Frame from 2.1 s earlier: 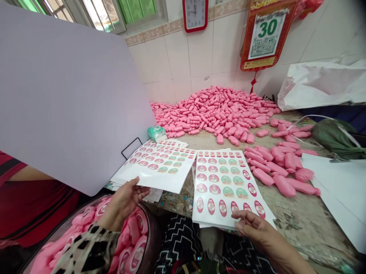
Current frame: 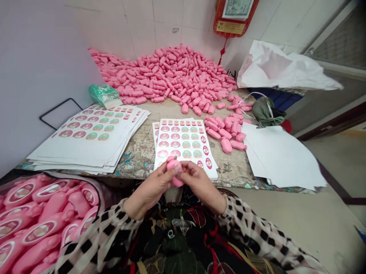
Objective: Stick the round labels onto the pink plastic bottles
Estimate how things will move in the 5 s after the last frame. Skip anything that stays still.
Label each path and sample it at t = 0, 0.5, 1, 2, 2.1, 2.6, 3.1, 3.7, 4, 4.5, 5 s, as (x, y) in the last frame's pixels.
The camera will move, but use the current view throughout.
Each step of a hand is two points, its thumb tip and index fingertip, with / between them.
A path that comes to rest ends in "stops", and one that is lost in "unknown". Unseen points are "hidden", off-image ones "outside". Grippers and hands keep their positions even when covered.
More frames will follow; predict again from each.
pink plastic bottle: (175, 172) (188, 146) (199, 142) (200, 143) (200, 143) (200, 142) (198, 142) (198, 144) (193, 129) (190, 132) (192, 132)
pink oval label: (204, 139) (204, 139) (204, 139) (204, 139) (204, 139) (204, 139) (203, 139) (206, 133) (206, 129) (193, 136) (193, 136)
left hand: (177, 167)/(177, 156) (195, 153)/(192, 150) (200, 149)/(204, 141) (200, 152)/(205, 144) (200, 152)/(205, 144) (200, 152)/(205, 144) (200, 153)/(207, 144) (200, 154)/(207, 146) (199, 134)/(201, 133) (185, 120)/(199, 126) (188, 120)/(201, 126)
right hand: (178, 171)/(175, 165) (211, 139)/(209, 140) (209, 136)/(210, 139) (209, 137)/(208, 139) (209, 136)/(208, 139) (207, 135)/(207, 137) (205, 136)/(208, 138) (209, 129)/(211, 132) (210, 126)/(211, 129) (198, 131)/(201, 135) (198, 130)/(200, 134)

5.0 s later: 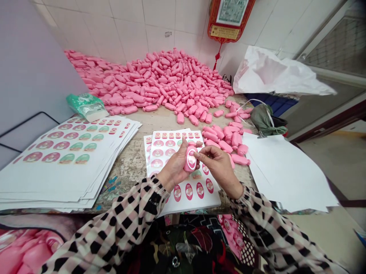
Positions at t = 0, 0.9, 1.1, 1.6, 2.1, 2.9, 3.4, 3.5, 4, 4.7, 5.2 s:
pink plastic bottle: (190, 158) (193, 158) (194, 159) (191, 157) (195, 161) (195, 163) (195, 163) (195, 163) (195, 164) (195, 167) (194, 167)
pink oval label: (192, 158) (193, 160) (195, 161) (202, 161) (197, 163) (196, 163) (196, 163) (196, 163) (197, 164) (196, 167) (195, 167)
left hand: (185, 139)/(201, 145) (186, 138)/(202, 144) (188, 138)/(205, 145) (186, 139)/(201, 144) (190, 140)/(208, 145) (189, 143)/(208, 149) (189, 144)/(207, 150) (189, 144)/(207, 149) (191, 143)/(209, 150) (193, 146)/(209, 154) (192, 145)/(209, 153)
right hand: (198, 153)/(200, 157) (201, 157)/(201, 160) (202, 161)/(202, 161) (210, 162)/(213, 161) (204, 160)/(207, 162) (203, 160)/(205, 162) (203, 160)/(205, 163) (203, 160)/(205, 163) (202, 161)/(205, 166) (203, 164)/(205, 169) (209, 166)/(210, 171)

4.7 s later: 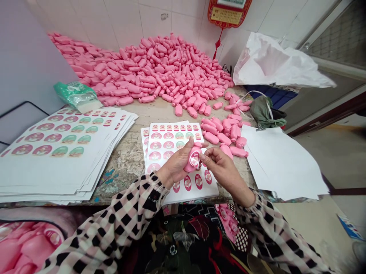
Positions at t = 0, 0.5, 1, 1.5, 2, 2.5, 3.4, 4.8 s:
pink plastic bottle: (193, 158) (193, 159) (195, 160) (195, 159) (196, 159) (196, 158) (198, 164) (266, 242)
pink oval label: (195, 158) (193, 159) (197, 160) (196, 158) (196, 156) (197, 155) (198, 166) (262, 231)
left hand: (192, 137)/(208, 145) (191, 137)/(208, 145) (195, 139)/(203, 148) (193, 139)/(203, 146) (194, 140)/(205, 145) (194, 140)/(205, 145) (193, 141)/(205, 153) (230, 217)/(228, 202)
right hand: (202, 156)/(204, 160) (208, 157)/(209, 162) (202, 152)/(206, 145) (197, 156)/(203, 145) (196, 157)/(203, 145) (195, 162)/(203, 145) (206, 159)/(209, 150) (261, 237)/(254, 218)

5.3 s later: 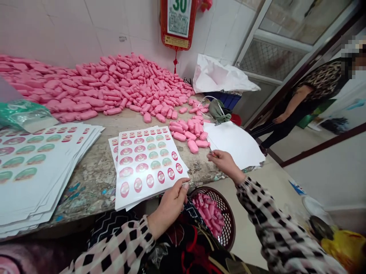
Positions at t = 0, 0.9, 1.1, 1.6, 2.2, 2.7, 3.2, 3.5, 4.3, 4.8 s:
pink plastic bottle: (193, 146) (163, 177) (164, 164) (171, 160) hidden hidden hidden hidden hidden hidden
left hand: (187, 185)/(190, 181) (168, 165)/(167, 164) (169, 165)/(165, 165) (174, 162)/(170, 156) (174, 163)/(171, 154) stops
right hand: (207, 156)/(209, 160) (174, 169)/(171, 167) (182, 153)/(182, 153) (179, 151)/(179, 152) (179, 152)/(180, 153) (178, 152)/(179, 153) (177, 150)/(178, 152) (177, 151)/(179, 152) (175, 152)/(178, 153) (179, 148)/(182, 149)

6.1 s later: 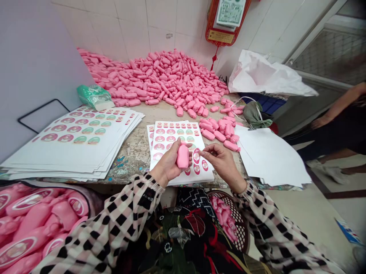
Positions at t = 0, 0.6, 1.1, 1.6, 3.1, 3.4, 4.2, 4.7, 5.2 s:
pink plastic bottle: (183, 156) (189, 160) stops
pink oval label: (196, 156) (194, 162) (192, 162) (192, 161) (191, 161) (191, 160) (191, 160) (191, 161) (191, 166)
left hand: (183, 139)/(192, 145) (188, 141)/(199, 147) (188, 141)/(199, 148) (188, 143)/(199, 148) (190, 143)/(199, 148) (191, 143)/(199, 148) (191, 144)/(200, 148) (191, 144)/(200, 149) (199, 154)/(201, 150)
right hand: (201, 152)/(204, 154) (196, 156)/(201, 159) (196, 157)/(200, 160) (195, 157)/(200, 160) (195, 155)/(199, 160) (195, 156)/(199, 160) (195, 156)/(199, 160) (196, 158)/(199, 161) (196, 160)/(199, 161)

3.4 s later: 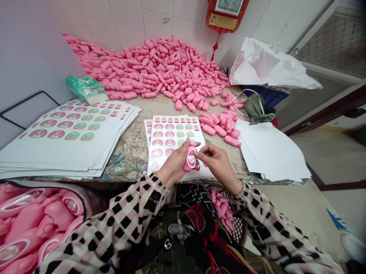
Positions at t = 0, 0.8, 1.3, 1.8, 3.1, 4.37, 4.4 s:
pink plastic bottle: (190, 158) (190, 157) (190, 157) (191, 158) (189, 157) (197, 159) (198, 159)
pink oval label: (192, 158) (192, 157) (192, 158) (192, 163) (189, 158) (197, 160) (198, 163)
left hand: (192, 139)/(200, 144) (192, 140)/(201, 145) (191, 141)/(201, 145) (200, 151)/(202, 146) (190, 139)/(202, 142) (196, 145)/(202, 151) (199, 148)/(202, 152)
right hand: (196, 153)/(200, 157) (196, 153)/(199, 157) (196, 155)/(200, 158) (197, 158)/(200, 158) (193, 158)/(201, 148) (200, 153)/(205, 145) (202, 152)/(207, 145)

